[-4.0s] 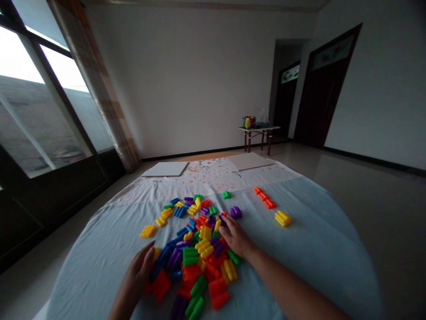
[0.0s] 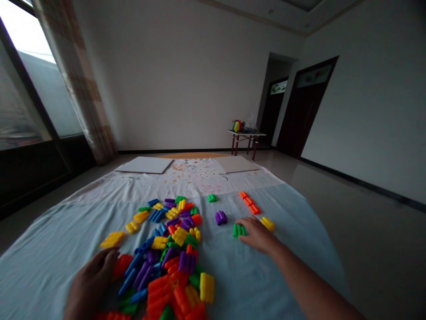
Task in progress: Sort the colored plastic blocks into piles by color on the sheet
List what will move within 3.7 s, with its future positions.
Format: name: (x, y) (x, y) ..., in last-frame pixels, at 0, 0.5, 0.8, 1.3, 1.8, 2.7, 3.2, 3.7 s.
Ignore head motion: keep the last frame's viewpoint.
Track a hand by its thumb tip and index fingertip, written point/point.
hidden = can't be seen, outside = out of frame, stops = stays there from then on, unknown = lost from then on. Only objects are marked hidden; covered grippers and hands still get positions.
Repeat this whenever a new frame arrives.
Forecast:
green plastic block: (240, 230) (224, 195) stops
yellow plastic block: (180, 236) (180, 236) (180, 236) (180, 236) (180, 241) (245, 217) (278, 219) (281, 224)
right hand: (242, 240)/(234, 229) (230, 198)/(223, 194) (231, 196)/(223, 193) (198, 233)/(190, 228) (180, 252)/(181, 238) (245, 224)/(247, 215) (276, 222)/(280, 219) (238, 229)/(234, 224)

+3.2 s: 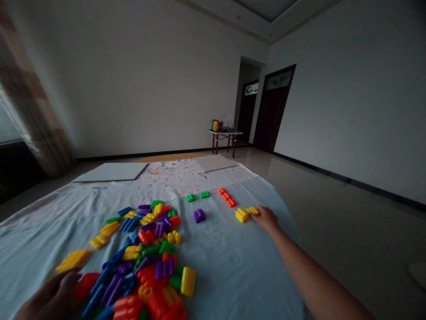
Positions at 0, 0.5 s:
right hand: (251, 213)/(255, 210) (215, 225)/(211, 221)

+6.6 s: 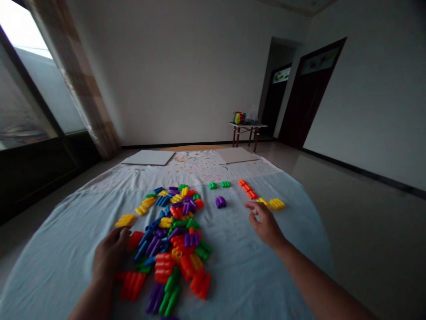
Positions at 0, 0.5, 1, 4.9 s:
purple plastic block: (192, 240) (192, 244) (214, 222) (233, 200)
right hand: (251, 215)/(245, 206) (196, 253)/(188, 240) (218, 220)/(214, 220) (236, 203)/(233, 196)

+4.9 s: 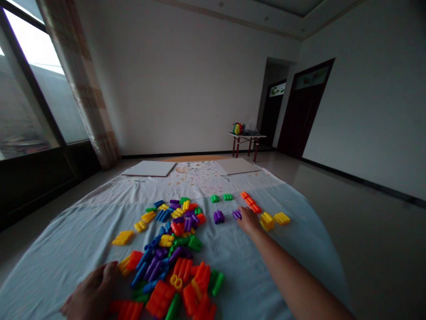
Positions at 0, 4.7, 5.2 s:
right hand: (240, 217)/(237, 210) (249, 206)/(249, 199) (239, 196)/(239, 189)

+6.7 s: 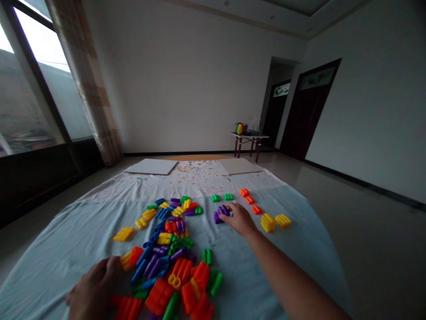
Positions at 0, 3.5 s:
right hand: (222, 217)/(223, 208) (234, 227)/(228, 225)

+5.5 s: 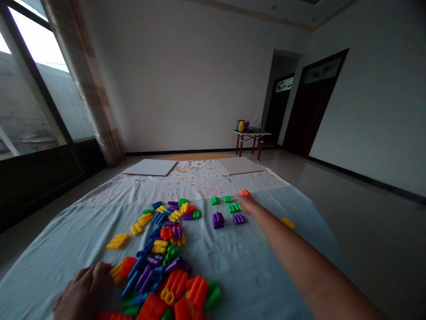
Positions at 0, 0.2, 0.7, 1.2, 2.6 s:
green plastic block: (212, 295) (212, 295) (215, 293) (219, 269) (218, 198)
right hand: (238, 204)/(233, 201) (231, 212)/(223, 206) (221, 305)/(206, 283) (222, 264)/(220, 255) (218, 201)/(218, 198)

